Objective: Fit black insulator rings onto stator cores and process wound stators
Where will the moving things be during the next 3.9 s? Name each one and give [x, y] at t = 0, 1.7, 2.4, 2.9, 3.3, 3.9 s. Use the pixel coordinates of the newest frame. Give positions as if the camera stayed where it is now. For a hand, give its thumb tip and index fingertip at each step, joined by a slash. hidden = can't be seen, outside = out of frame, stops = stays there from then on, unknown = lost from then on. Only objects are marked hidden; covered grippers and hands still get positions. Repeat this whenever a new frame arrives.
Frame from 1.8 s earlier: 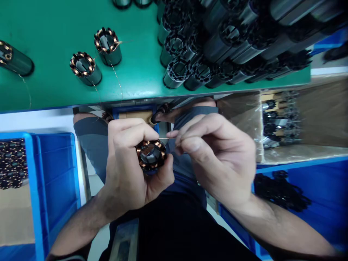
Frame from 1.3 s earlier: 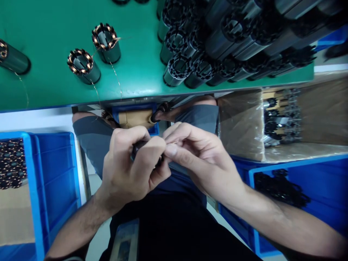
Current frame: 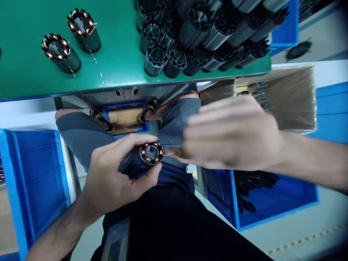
copper-wound stator: [151, 153] hidden [110, 149] [118, 153] [101, 149] [113, 132]
blue-handled wire cutters: hidden outside [183, 88] [154, 152] [138, 141] [143, 133]
right hand: [166, 171]/[195, 162] outside unknown

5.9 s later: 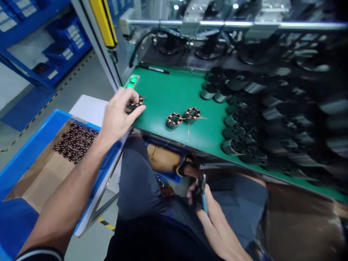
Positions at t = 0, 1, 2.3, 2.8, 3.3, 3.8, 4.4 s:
copper-wound stator: [135, 104] [176, 186] [172, 165] [80, 170] hidden hidden hidden
copper-wound stator: [174, 120] [174, 120] [174, 120] [174, 120] [174, 120] [172, 121] [184, 187]
blue-handled wire cutters: [203, 195] [201, 207] [196, 184] [183, 186] [174, 188] [190, 204] [211, 208]
left hand: [144, 110]/[140, 108] [188, 191]/[176, 191] [181, 165]/[173, 168] [80, 175]/[77, 175] [88, 156]/[86, 149] [181, 129]/[176, 125] [196, 190]/[186, 191]
right hand: [196, 203]/[188, 184] [195, 213]/[181, 186] [188, 192]/[186, 167] unknown

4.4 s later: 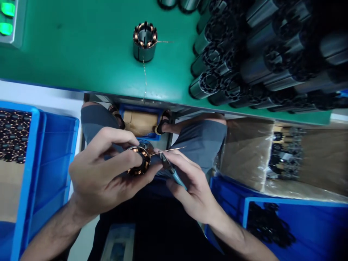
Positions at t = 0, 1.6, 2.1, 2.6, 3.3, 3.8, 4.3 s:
copper-wound stator: [139, 160] [106, 137] [34, 182] hidden hidden hidden hidden
copper-wound stator: [145, 41] [145, 41] [145, 41] [145, 41] [145, 109] [142, 160] [135, 149]
blue-handled wire cutters: [172, 170] [165, 146] [156, 151] [147, 156] [180, 168] [174, 170] [180, 160]
left hand: [154, 158]/[140, 166] [106, 141]/[108, 139] [33, 188]/[36, 187] [19, 171]/[18, 164] [163, 110]/[150, 111] [161, 160]/[146, 165] [155, 157]/[141, 158]
right hand: [167, 181]/[154, 150] [157, 156]/[162, 122] unknown

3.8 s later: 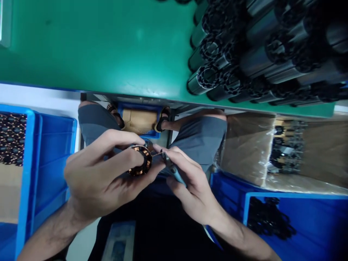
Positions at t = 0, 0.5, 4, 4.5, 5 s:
copper-wound stator: [139, 160] [132, 149] hidden hidden hidden
blue-handled wire cutters: [173, 168] [180, 158] [38, 18] hidden hidden
left hand: [159, 160]/[144, 165] [153, 157]/[139, 158] unknown
right hand: [169, 175]/[149, 148] [170, 164]/[154, 143] [248, 186]/[250, 182] [232, 179]/[236, 176] [241, 195]/[243, 184]

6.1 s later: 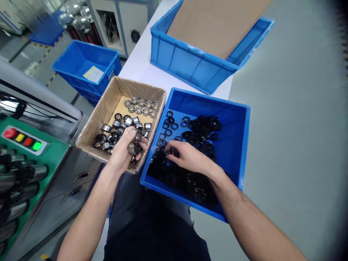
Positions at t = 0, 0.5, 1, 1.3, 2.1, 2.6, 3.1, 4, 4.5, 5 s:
steel stator core: [138, 136] [139, 142] [139, 145] [139, 145] [138, 145] [135, 137] [144, 144] [125, 143] [107, 143] [107, 143]
steel stator core: [133, 149] [135, 152] hidden hidden hidden [130, 149] hidden hidden [124, 146] [139, 144]
black insulator ring: [171, 152] [167, 148] [140, 144] [142, 144] [139, 142] hidden hidden [120, 143] hidden hidden
black insulator ring: hidden hidden [145, 154] [148, 153] [156, 147] [146, 139] [144, 142] [130, 141] hidden hidden
black insulator ring: hidden hidden hidden hidden hidden hidden hidden hidden [172, 136] [155, 141]
left hand: [140, 128]/[138, 130] [135, 130]/[145, 140] [132, 137]/[144, 130] [134, 140]/[146, 133] [127, 134]/[146, 138] [130, 128]/[138, 124] [136, 136]/[147, 135] [137, 146]/[132, 139] [138, 136]/[136, 127] [156, 144]/[150, 145]
right hand: [168, 155]/[164, 153] [168, 152]/[170, 152] [147, 150]/[134, 140] [146, 149]/[138, 141] [147, 146]/[140, 137] [147, 146]/[150, 136] [139, 154]/[144, 139] [173, 118]/[172, 115] [171, 139]/[168, 134] [150, 146]/[150, 138]

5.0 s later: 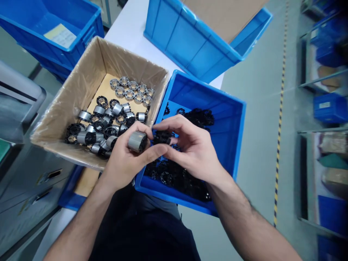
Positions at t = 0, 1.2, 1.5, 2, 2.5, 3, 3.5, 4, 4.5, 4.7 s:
steel stator core: [138, 141] [138, 142] [139, 144] [125, 140] [139, 138] [141, 140] [138, 143] hidden hidden hidden
black insulator ring: [161, 138] [144, 142] [144, 145] hidden hidden hidden [129, 144] hidden hidden hidden
black insulator ring: hidden [165, 145] [164, 151] [164, 137] [151, 135] [147, 140] [147, 141] hidden hidden hidden
pair of steel stator cores: [119, 83] [119, 83] [119, 83] [119, 83] [119, 83] [119, 83] [119, 83] [120, 76] [122, 67] [123, 62]
left hand: [165, 143]/[151, 143] [134, 124]/[148, 133] [135, 127]/[148, 143] [145, 125]/[144, 138] [131, 123]/[145, 133] [138, 129]/[146, 130] [150, 143]/[147, 131] [118, 89]/[120, 87] [123, 86]/[124, 81] [121, 78]/[124, 64]
right hand: [154, 145]/[153, 133] [137, 159]/[146, 137] [137, 160]/[142, 147] [171, 128]/[166, 135] [148, 150]/[153, 125] [143, 154]/[146, 137] [145, 157]/[148, 133] [158, 122]/[159, 113] [155, 124]/[158, 119] [162, 124]/[166, 122]

